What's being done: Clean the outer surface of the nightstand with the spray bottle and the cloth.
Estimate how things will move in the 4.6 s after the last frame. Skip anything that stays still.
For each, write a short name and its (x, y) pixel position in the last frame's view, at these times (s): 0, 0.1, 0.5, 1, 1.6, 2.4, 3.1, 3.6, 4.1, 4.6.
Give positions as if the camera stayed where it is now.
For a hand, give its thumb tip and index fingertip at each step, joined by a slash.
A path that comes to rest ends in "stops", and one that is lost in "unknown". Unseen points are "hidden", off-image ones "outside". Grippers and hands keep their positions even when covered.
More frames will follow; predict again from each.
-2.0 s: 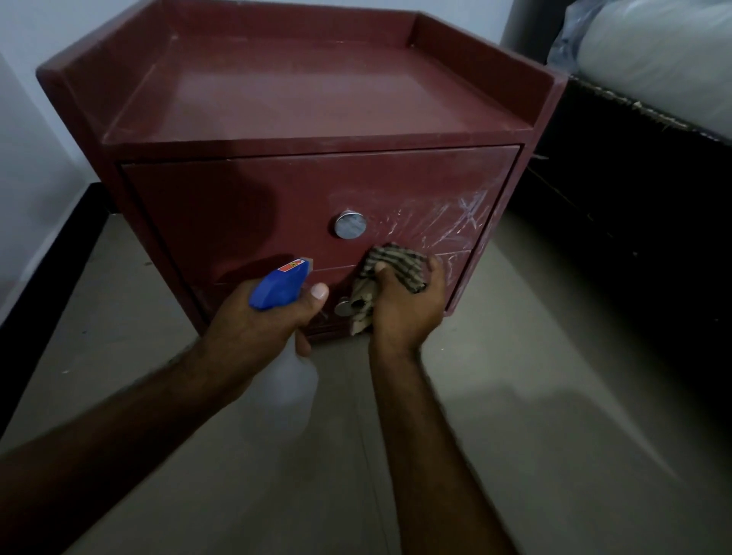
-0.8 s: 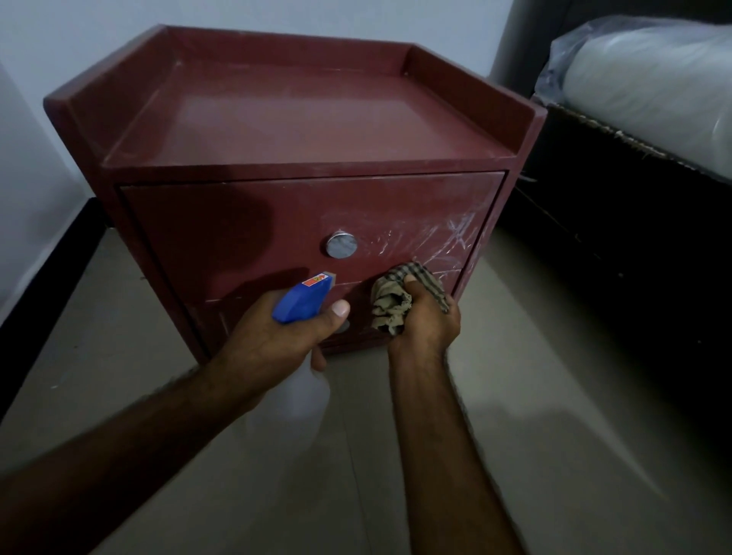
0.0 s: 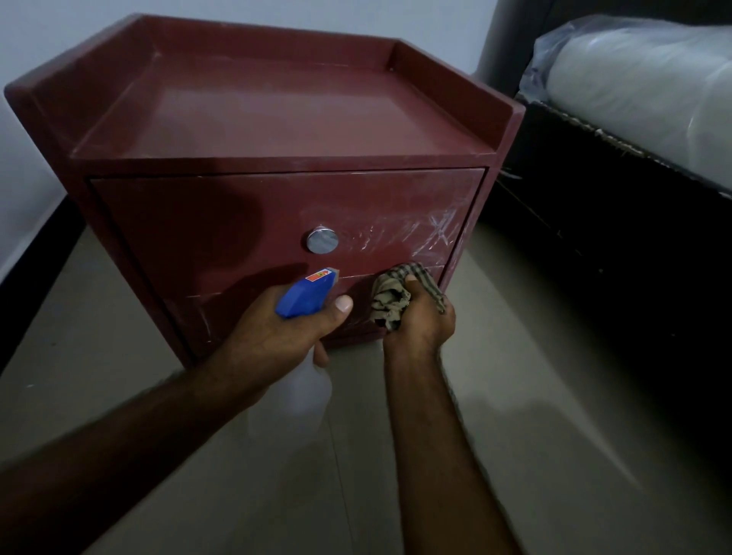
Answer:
clear spray bottle with blue nozzle: (297, 365) (298, 364) (301, 364) (304, 362) (311, 363) (314, 360) (330, 347) (352, 353) (353, 356) (343, 356)
beige and black checkered cloth: (399, 292) (399, 291) (408, 288) (419, 281) (431, 284) (441, 276) (443, 281) (445, 282) (441, 283) (442, 270)
left hand: (351, 297)/(336, 321) (354, 294)/(336, 320) (356, 294)/(337, 313) (361, 289)/(342, 297) (362, 291)/(349, 297) (364, 289)/(356, 290) (377, 273)/(356, 308) (407, 277)/(381, 319) (407, 279)/(385, 311) (397, 277)/(384, 285)
right hand: (399, 282)/(415, 283) (400, 281)/(416, 280) (411, 276)/(435, 280) (424, 270)/(454, 276) (431, 278)/(450, 280) (442, 269)/(461, 271) (444, 273)/(459, 276) (446, 274)/(460, 276) (444, 274)/(466, 277) (446, 259)/(468, 262)

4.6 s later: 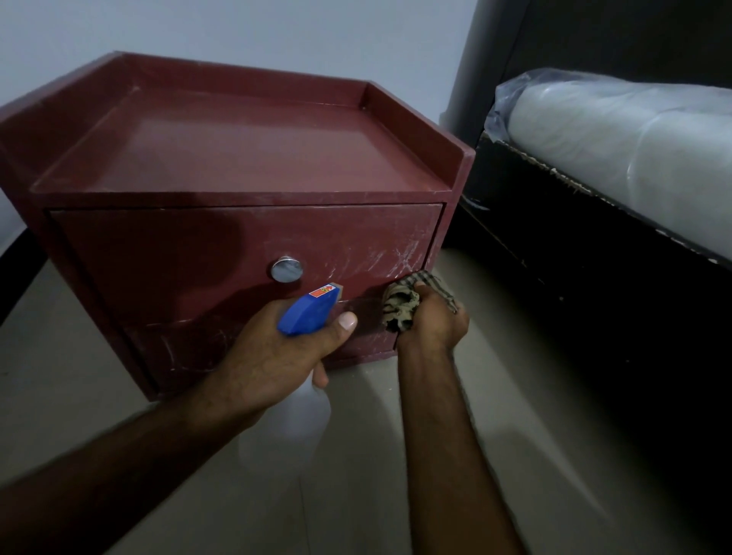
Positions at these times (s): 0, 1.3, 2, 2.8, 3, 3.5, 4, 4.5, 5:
clear spray bottle with blue nozzle: (299, 387) (301, 384) (296, 385) (285, 387) (282, 389) (281, 391) (267, 389) (246, 383) (237, 376)
beige and black checkered cloth: (409, 298) (422, 268) (432, 237) (401, 297) (400, 283) (392, 288) (373, 292) stops
left hand: (351, 310)/(344, 315) (357, 305)/(345, 341) (351, 305)/(339, 332) (342, 309)/(331, 321) (340, 312)/(319, 343) (336, 314)/(322, 336) (322, 310)/(308, 335) (300, 302)/(288, 332) (288, 295)/(273, 332)
right hand: (412, 288)/(434, 290) (424, 260)/(452, 266) (437, 220)/(468, 228) (407, 288)/(435, 292) (407, 271)/(436, 275) (400, 274)/(440, 285) (380, 276)/(415, 279) (376, 280)/(412, 283) (375, 283)/(407, 284)

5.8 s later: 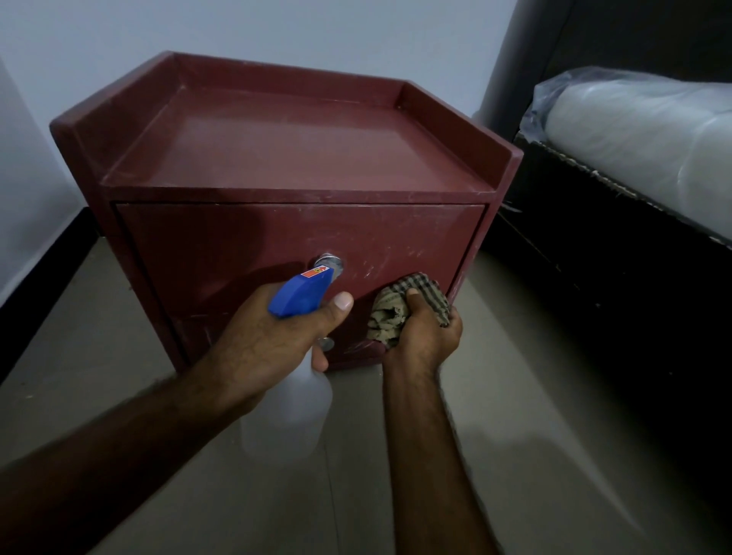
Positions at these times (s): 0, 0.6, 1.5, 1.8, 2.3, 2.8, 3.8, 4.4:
beige and black checkered cloth: (401, 306) (411, 303) (433, 257) (433, 269) (437, 263) (451, 243) (439, 238) (421, 240)
left hand: (348, 292)/(331, 326) (352, 293)/(338, 322) (350, 291)/(329, 329) (357, 291)/(333, 325) (368, 288)/(339, 331) (364, 293)/(342, 328) (352, 292)/(334, 326) (354, 292)/(325, 330)
right hand: (406, 295)/(438, 297) (415, 292)/(444, 297) (438, 245)/(472, 251) (440, 254)/(473, 261) (447, 245)/(478, 253) (461, 226)/(506, 235) (430, 232)/(483, 201) (413, 237)/(463, 203)

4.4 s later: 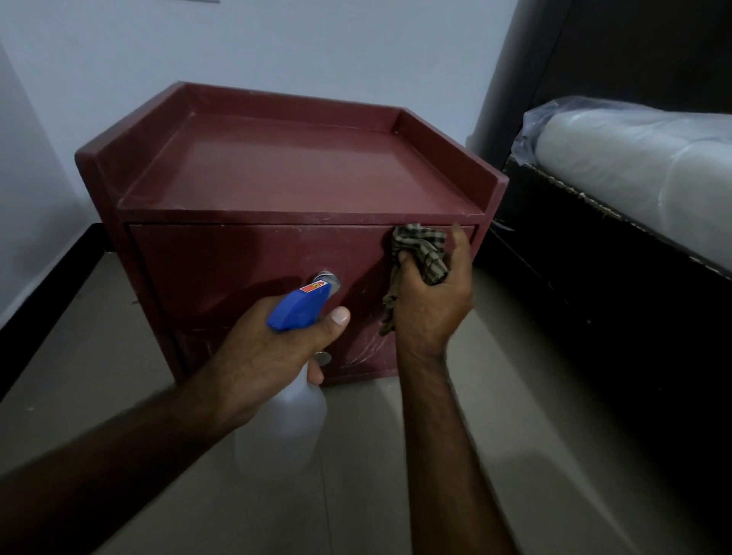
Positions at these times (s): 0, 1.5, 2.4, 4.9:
clear spray bottle with blue nozzle: (292, 385) (285, 388) (277, 385) (270, 372)
beige and black checkered cloth: (413, 259) (389, 305) (372, 317) hidden
left hand: (348, 307)/(321, 343) (339, 314)/(318, 353) (332, 314)/(314, 344) (325, 299)/(306, 317)
right hand: (406, 255)/(452, 224) (383, 303)/(425, 283) (370, 303)/(410, 301) unknown

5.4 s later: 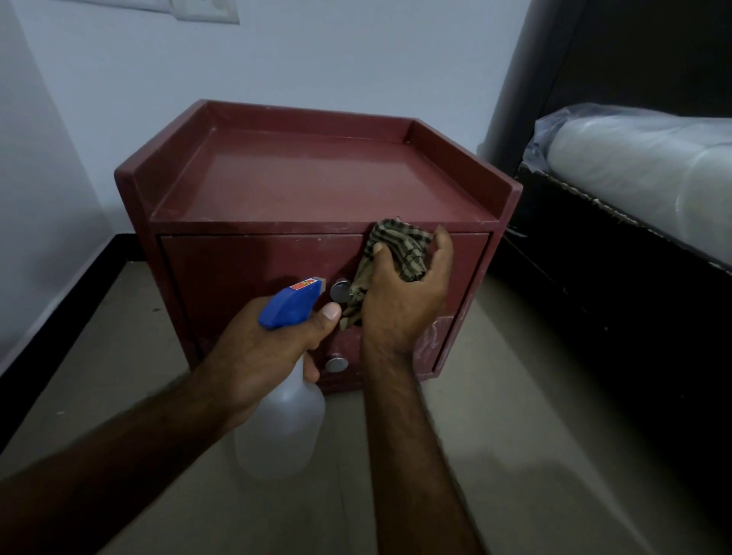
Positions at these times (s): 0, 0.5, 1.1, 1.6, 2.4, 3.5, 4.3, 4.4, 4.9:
clear spray bottle with blue nozzle: (288, 380) (293, 379) (283, 376) (265, 375) (270, 375) (232, 373) (200, 383) (203, 387) (223, 381)
beige and black checkered cloth: (389, 256) (396, 254) (381, 254) (380, 254) (370, 259) (353, 255) (287, 248) (312, 251) (374, 282)
left hand: (341, 305)/(322, 323) (347, 304)/(329, 315) (332, 301)/(317, 311) (312, 299)/(309, 296) (317, 303)/(309, 313) (276, 295)/(270, 308) (240, 303)/(234, 329) (241, 306)/(237, 331) (265, 302)/(264, 311)
right hand: (384, 243)/(441, 228) (397, 247)/(450, 224) (373, 250)/(426, 219) (370, 249)/(422, 221) (361, 253)/(413, 224) (340, 249)/(391, 216) (286, 254)/(323, 203) (307, 257)/(344, 206) (377, 292)/(385, 243)

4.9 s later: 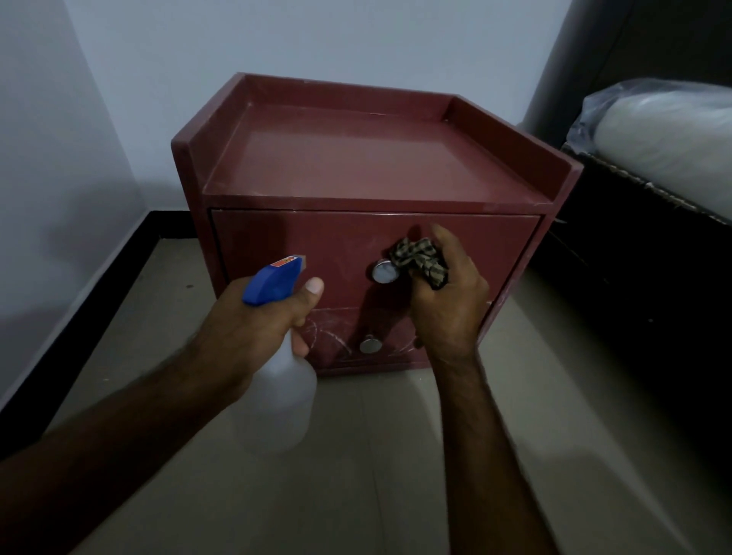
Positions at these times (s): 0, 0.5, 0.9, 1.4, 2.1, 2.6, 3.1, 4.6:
clear spray bottle with blue nozzle: (276, 355) (297, 353) (291, 355) (306, 367) (338, 367) (325, 365) (315, 363) (318, 361)
beige and black checkered cloth: (419, 262) (405, 254) (404, 297) (421, 326) (422, 308) (400, 288) (393, 282) (413, 318)
left hand: (318, 278)/(312, 288) (338, 280)/(324, 311) (330, 283)/(319, 310) (356, 300)/(351, 289) (384, 303)/(366, 322) (372, 298)/(347, 323) (368, 294)/(350, 298) (370, 287)/(356, 294)
right hand: (421, 273)/(432, 222) (403, 268)/(413, 220) (405, 282)/(421, 278) (424, 316)/(429, 310) (426, 298)/(446, 287) (393, 296)/(417, 264) (400, 305)/(408, 266) (408, 315)/(449, 284)

